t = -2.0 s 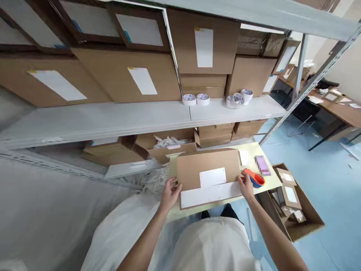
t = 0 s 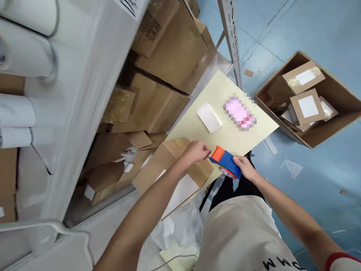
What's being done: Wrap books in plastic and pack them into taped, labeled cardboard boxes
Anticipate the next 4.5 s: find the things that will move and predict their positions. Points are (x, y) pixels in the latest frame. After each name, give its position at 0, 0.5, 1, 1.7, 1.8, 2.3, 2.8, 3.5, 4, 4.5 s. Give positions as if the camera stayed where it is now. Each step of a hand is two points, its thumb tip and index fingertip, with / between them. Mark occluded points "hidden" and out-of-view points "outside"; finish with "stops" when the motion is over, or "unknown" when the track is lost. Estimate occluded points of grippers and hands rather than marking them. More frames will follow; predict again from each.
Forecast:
cardboard box with white labels: (172, 177) (181, 169) (179, 170) (166, 175) (163, 176) (166, 179) (167, 178) (155, 179) (153, 180) (151, 181)
orange and blue tape dispenser: (226, 163) (223, 187) (221, 188) (207, 172) (201, 162) (186, 137) (229, 183) (190, 143) (202, 159) (208, 186)
left hand: (210, 152)/(207, 158) (195, 158)/(194, 161) (199, 164)/(201, 159) (180, 168)/(180, 156) (174, 160)/(170, 151) (183, 158)/(165, 141) (183, 157)/(160, 140) (170, 167)/(150, 157) unknown
right hand: (232, 157)/(233, 167) (227, 180)/(227, 194) (225, 181)/(225, 194) (211, 162)/(208, 170) (203, 154)/(203, 155) (191, 143)/(187, 128) (238, 190)/(227, 171) (199, 149)/(195, 135) (211, 165)/(202, 148) (211, 193)/(214, 172)

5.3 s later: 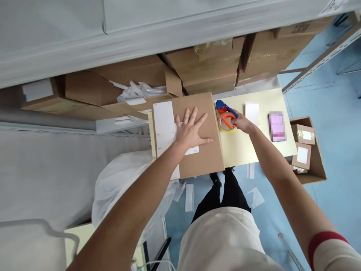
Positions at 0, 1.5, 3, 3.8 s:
cardboard box with white labels: hidden (181, 128) (181, 138) (116, 200)
orange and blue tape dispenser: (227, 116) (231, 116) (241, 181) (164, 236)
right hand: (231, 123)/(225, 110) (236, 118)/(232, 114) (250, 186)/(243, 166) (205, 214)/(207, 207)

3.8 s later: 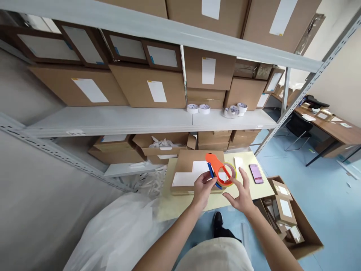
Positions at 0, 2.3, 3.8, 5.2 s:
cardboard box with white labels: (195, 172) (204, 174) (210, 170) (210, 165)
orange and blue tape dispenser: (219, 172) (220, 116) stops
left hand: (217, 176)/(212, 173) (170, 181)/(173, 182) (188, 163)/(186, 162) (158, 144)/(152, 151)
right hand: (224, 192)/(227, 179) (230, 183)/(230, 174) (236, 164)/(236, 160) (233, 163)/(233, 159)

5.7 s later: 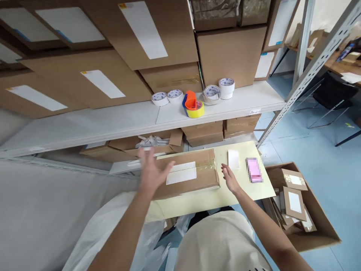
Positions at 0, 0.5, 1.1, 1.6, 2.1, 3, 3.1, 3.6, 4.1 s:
white shipping label: hidden (233, 159) (233, 158) (236, 154) (222, 147) (220, 147) (219, 145) (231, 149) (193, 177)
left hand: (175, 162)/(159, 147) (229, 168)/(229, 163) (227, 169)/(227, 165) (231, 153)/(232, 155) (233, 154)/(236, 158) (231, 145)/(231, 149) (230, 141)/(230, 144) (229, 138)/(230, 140) (161, 178)/(165, 170)
right hand: (223, 169)/(221, 164) (234, 169)/(230, 163) (239, 168)/(234, 168) (236, 158)/(236, 154) (234, 157)/(231, 159) (236, 159)/(234, 160) (238, 159)/(237, 158) (234, 154)/(235, 149) (201, 173)/(204, 171)

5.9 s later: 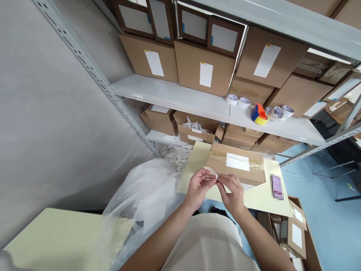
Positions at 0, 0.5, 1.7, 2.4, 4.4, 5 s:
white shipping label: (212, 174) (221, 169) (231, 163) (229, 154) (235, 161) (237, 162)
white label backing paper: hidden hidden (214, 165) (192, 126) hidden hidden
left hand: (216, 180)/(210, 176) (226, 174)/(217, 173) (204, 160)/(197, 163) (180, 131)/(183, 125) (225, 157)/(221, 149) (228, 158)/(229, 152)
right hand: (218, 183)/(213, 180) (227, 178)/(222, 177) (247, 162)/(245, 167) (239, 159)/(238, 163) (246, 161)/(244, 160) (246, 161)/(244, 162)

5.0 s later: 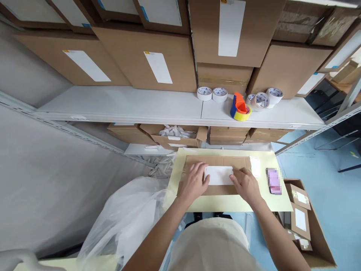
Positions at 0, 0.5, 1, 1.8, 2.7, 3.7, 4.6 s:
cardboard box with white labels: (217, 175) (217, 175) (217, 175) (216, 179) (227, 189) outside outside
white shipping label: (219, 175) (219, 174) (219, 174) (219, 175) (231, 191) outside outside
left hand: (207, 174)/(208, 165) (219, 201)/(221, 181) (217, 196)/(217, 178) (189, 184)/(186, 170) (198, 185)/(197, 168) outside (298, 219)/(293, 210)
right hand: (228, 175)/(228, 173) (221, 196)/(218, 180) (226, 190)/(224, 175) (247, 187)/(248, 175) (265, 219)/(259, 202) outside (326, 231)/(313, 224)

